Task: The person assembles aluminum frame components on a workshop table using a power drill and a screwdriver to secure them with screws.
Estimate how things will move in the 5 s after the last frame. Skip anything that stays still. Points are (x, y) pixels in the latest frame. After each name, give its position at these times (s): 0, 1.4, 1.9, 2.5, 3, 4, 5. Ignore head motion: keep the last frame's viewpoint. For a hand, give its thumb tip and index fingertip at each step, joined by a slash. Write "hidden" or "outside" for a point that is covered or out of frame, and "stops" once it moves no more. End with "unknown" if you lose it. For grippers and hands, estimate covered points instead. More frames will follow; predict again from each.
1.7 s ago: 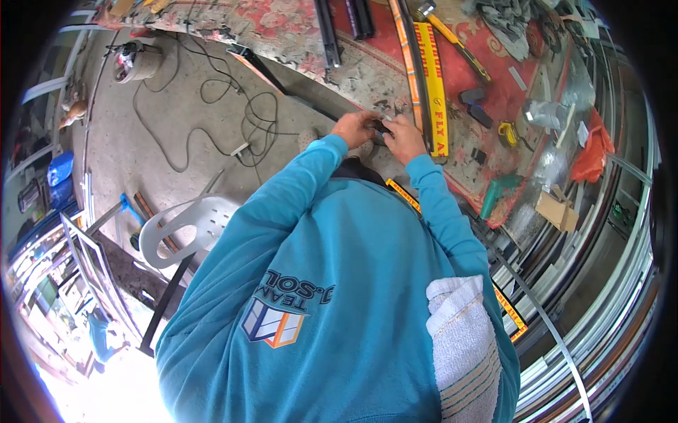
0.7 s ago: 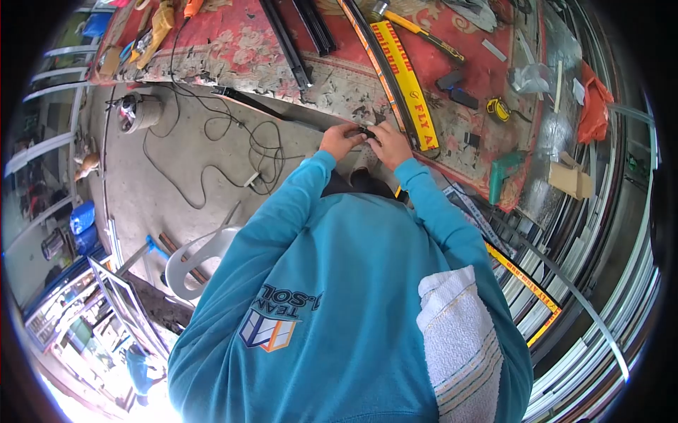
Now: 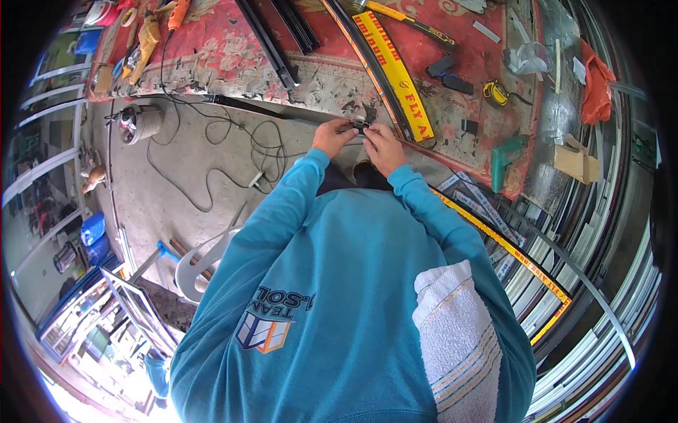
small black plastic corner insert: (469, 126) (385, 116) (259, 108) (218, 86) (226, 84) (218, 91) (207, 96)
left hand: (356, 132)/(350, 120) (364, 130)/(366, 116) (226, 130)/(232, 108) (201, 115)/(197, 105) (215, 109)/(207, 100) (221, 105)/(209, 97) (222, 107)/(209, 97)
right hand: (365, 142)/(367, 129) (381, 132)/(395, 89) (227, 118)/(220, 103) (196, 98)/(193, 89) (202, 94)/(207, 83) (205, 97)/(207, 86) (201, 101)/(199, 90)

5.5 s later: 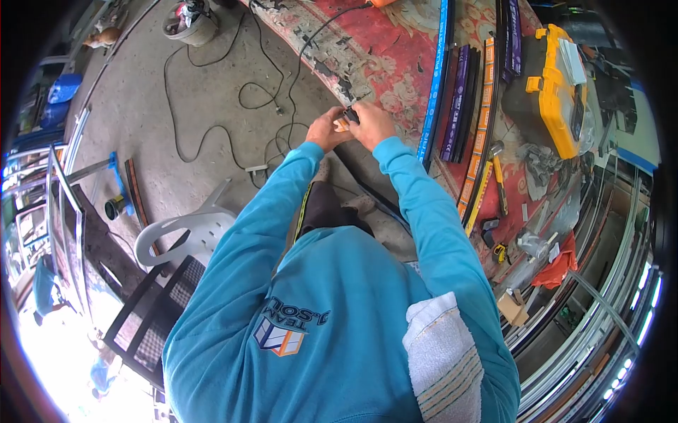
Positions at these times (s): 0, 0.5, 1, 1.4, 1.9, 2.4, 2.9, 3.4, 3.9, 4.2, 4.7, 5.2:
small black plastic corner insert: (352, 115) (355, 111) (355, 112) (358, 115) (374, 122) (381, 129) (380, 129) (387, 123) (473, 163) (502, 208) (518, 205) (518, 206)
left hand: (353, 134)/(341, 109) (350, 110)/(347, 107) (354, 113)/(348, 107) (352, 112)/(347, 108) (350, 113)/(344, 107) (351, 114)/(345, 110) (344, 115)/(340, 111) (335, 130)/(333, 108) (319, 142)/(306, 137) (308, 215)/(298, 214) (515, 285)/(532, 220) outside/(544, 417)
right hand: (349, 121)/(354, 108) (350, 122)/(356, 106) (359, 113)/(359, 112) (357, 116)/(357, 113) (354, 133)/(362, 115) (354, 127)/(363, 116) (355, 127)/(361, 119) (359, 120)/(367, 108) (450, 162)/(457, 158) (490, 202)/(493, 201) (508, 194)/(507, 195) (494, 213)/(498, 204)

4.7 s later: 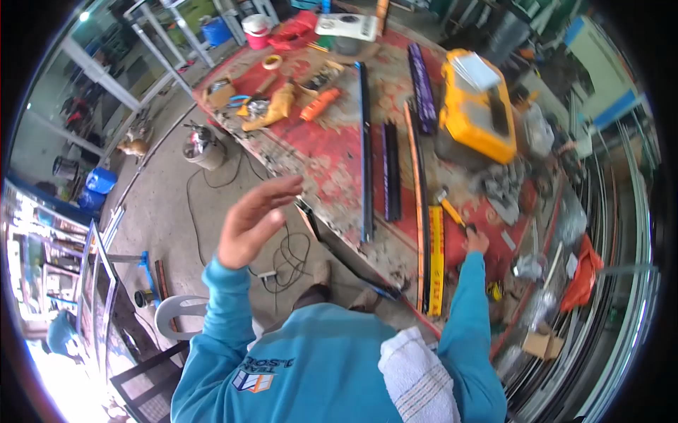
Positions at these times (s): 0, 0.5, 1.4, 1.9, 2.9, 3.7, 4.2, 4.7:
small black plastic corner insert: (471, 228) (465, 227) (449, 224) hidden hidden hidden hidden hidden
left hand: (285, 215)/(293, 181) outside/(500, 408) (264, 330)/(262, 336) (237, 296)/(237, 297) (267, 52)/(268, 50) (296, 27)/(292, 26) unknown
right hand: (469, 227)/(470, 229) (446, 246)/(451, 238) (407, 328)/(417, 315) (330, 290)/(333, 273) (317, 124)/(324, 119) (322, 129)/(329, 121) unknown

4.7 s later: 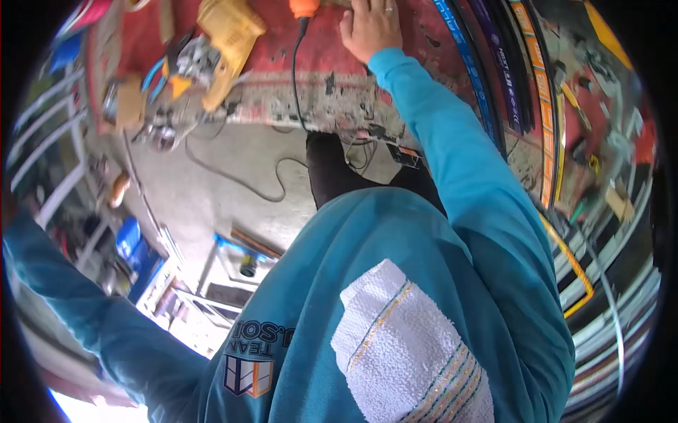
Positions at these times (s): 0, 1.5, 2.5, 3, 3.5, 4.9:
yellow-handled tin snips: hidden (473, 327) (407, 291) (401, 296) stops
right hand: (350, 14)/outside (470, 239)/(464, 215) (472, 212)/(471, 194) (465, 213)/(469, 198) (469, 209)/(475, 190) (468, 209)/(479, 195)

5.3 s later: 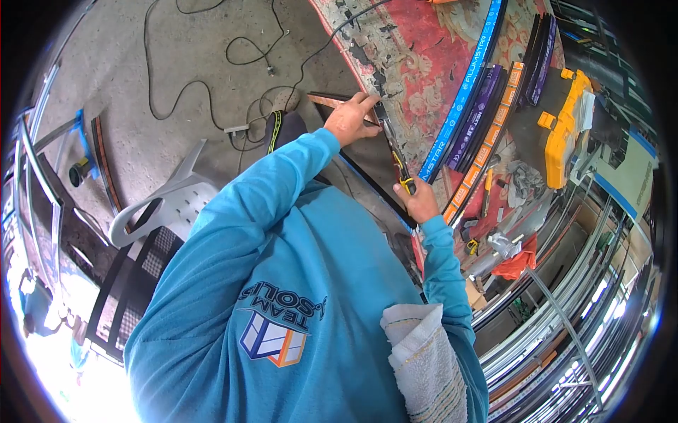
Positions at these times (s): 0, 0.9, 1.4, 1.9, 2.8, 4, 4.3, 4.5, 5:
yellow-handled tin snips: (402, 168) (411, 168) (412, 167) (402, 171) (403, 169) (448, 86) (453, 43) stops
left hand: (377, 130)/(378, 98) (378, 130)/(380, 97) (378, 131)/(379, 98) (383, 131)/(380, 98) (383, 130)/(379, 99) (387, 128)/(378, 98) (374, 111)/(363, 94) (355, 99)/(345, 88) (304, 102)/(300, 94)
right hand: (396, 187)/(407, 181) (404, 183)/(410, 191) (410, 186)/(420, 173) (398, 187)/(413, 177) (400, 188)/(415, 175) (435, 96)/(444, 99) (437, 44)/(470, 53) (430, 50)/(463, 55) (469, 197)/(483, 200)

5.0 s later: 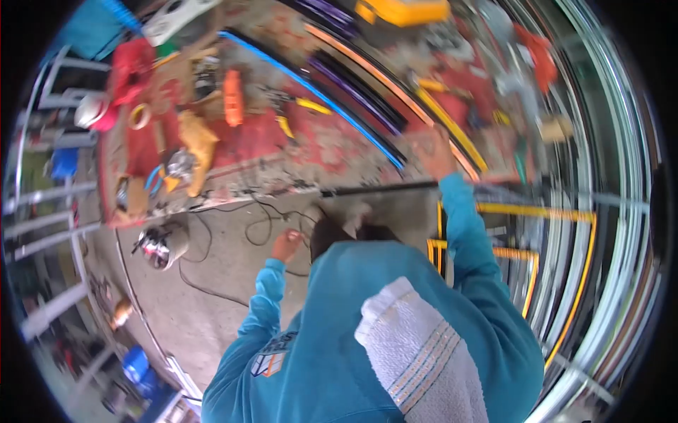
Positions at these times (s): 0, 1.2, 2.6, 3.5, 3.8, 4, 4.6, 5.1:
small black plastic corner insert: hidden (441, 66) (441, 66) (432, 77) (428, 83) (403, 146) (354, 192) (342, 208)
left hand: (303, 236)/(297, 234) (371, 285)/(364, 283) (325, 257)/(324, 259) (395, 311)/(392, 313) (395, 290)/(393, 293) (367, 244)/(361, 243) (357, 201)/(341, 190) (338, 214)/(336, 208)
right hand: (417, 145)/(428, 126) (474, 149)/(474, 144) (487, 158)/(490, 148) (429, 67)/(428, 60) (430, 80)/(422, 73) (408, 144)/(395, 130) (360, 187)/(347, 178) (351, 212)/(333, 201)

